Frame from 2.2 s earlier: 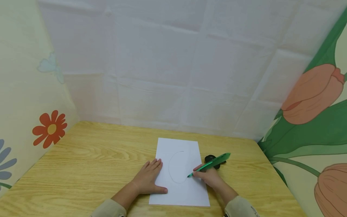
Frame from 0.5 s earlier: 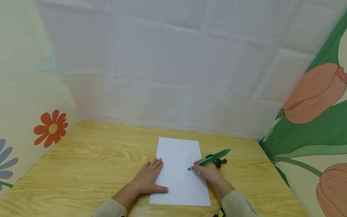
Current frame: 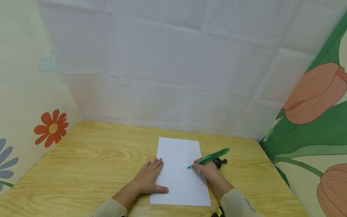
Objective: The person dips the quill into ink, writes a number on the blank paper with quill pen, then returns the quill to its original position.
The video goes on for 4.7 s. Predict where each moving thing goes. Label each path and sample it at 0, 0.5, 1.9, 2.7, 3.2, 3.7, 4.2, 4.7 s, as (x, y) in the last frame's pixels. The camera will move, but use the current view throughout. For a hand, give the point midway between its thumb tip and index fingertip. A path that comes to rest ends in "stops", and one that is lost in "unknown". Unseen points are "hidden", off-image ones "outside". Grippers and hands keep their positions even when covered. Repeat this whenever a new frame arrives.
green quill pen: (209, 158) (209, 156) (206, 154) (203, 153) (202, 153) (200, 152) stops
right hand: (187, 165) (187, 163) (184, 160) (182, 160) (181, 159) (179, 159) stops

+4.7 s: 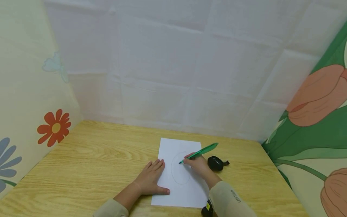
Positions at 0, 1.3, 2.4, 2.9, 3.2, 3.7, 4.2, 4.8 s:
green quill pen: (200, 153) (196, 153) (194, 153) (193, 154) (192, 154) (193, 154) (197, 153) (206, 154)
right hand: (178, 160) (175, 160) (173, 161) (171, 162) (171, 162) (171, 162) (175, 159) (183, 158)

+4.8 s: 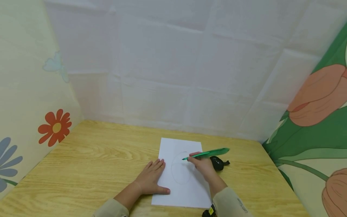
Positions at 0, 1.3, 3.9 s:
green quill pen: (206, 154) (229, 160) (232, 176)
right hand: (183, 157) (204, 157) (226, 157)

